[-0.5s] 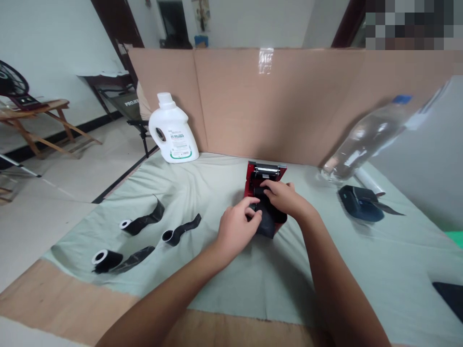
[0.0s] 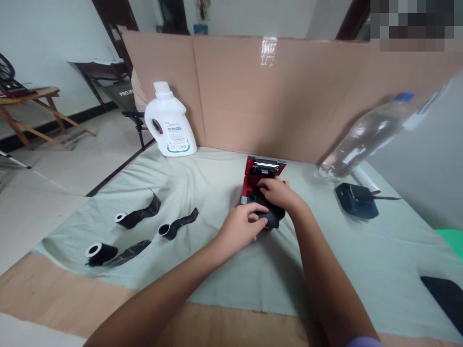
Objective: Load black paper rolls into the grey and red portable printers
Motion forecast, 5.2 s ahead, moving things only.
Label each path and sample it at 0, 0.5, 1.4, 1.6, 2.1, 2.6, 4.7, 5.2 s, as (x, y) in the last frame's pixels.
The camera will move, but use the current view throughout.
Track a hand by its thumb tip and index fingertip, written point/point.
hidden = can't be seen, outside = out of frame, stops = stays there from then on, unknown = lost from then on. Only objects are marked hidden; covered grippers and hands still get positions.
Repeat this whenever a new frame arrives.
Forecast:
red portable printer with black lid: (261, 196) (261, 196) (262, 196) (262, 197) (263, 199) (263, 199) (173, 163) (176, 163)
black paper roll: (264, 206) (265, 211) (264, 216) (264, 216) (264, 215) (264, 216) (161, 166) (161, 166)
left hand: (266, 220)/(269, 214) (265, 225)/(271, 218) (256, 210)/(248, 221) (245, 192)/(231, 207) (245, 195)/(241, 212) (244, 196)/(238, 208) (149, 149)/(150, 144) (294, 250)/(300, 232)
right hand: (264, 189)/(257, 189) (285, 163)/(286, 163) (271, 191)/(274, 173) (274, 193)/(274, 173) (277, 198)/(273, 174) (278, 198)/(272, 174) (205, 182)/(205, 165) (367, 227)/(373, 225)

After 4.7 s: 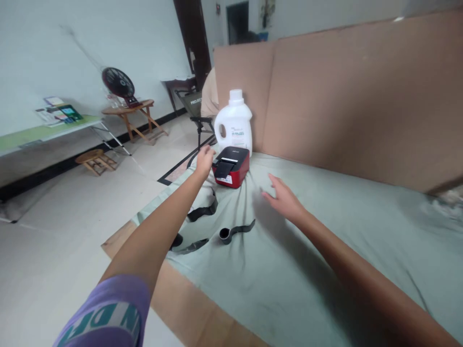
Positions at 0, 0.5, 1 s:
left hand: (215, 152)/(216, 147) (399, 324)/(407, 297) outside/(398, 322)
right hand: (263, 192)/(264, 173) outside outside

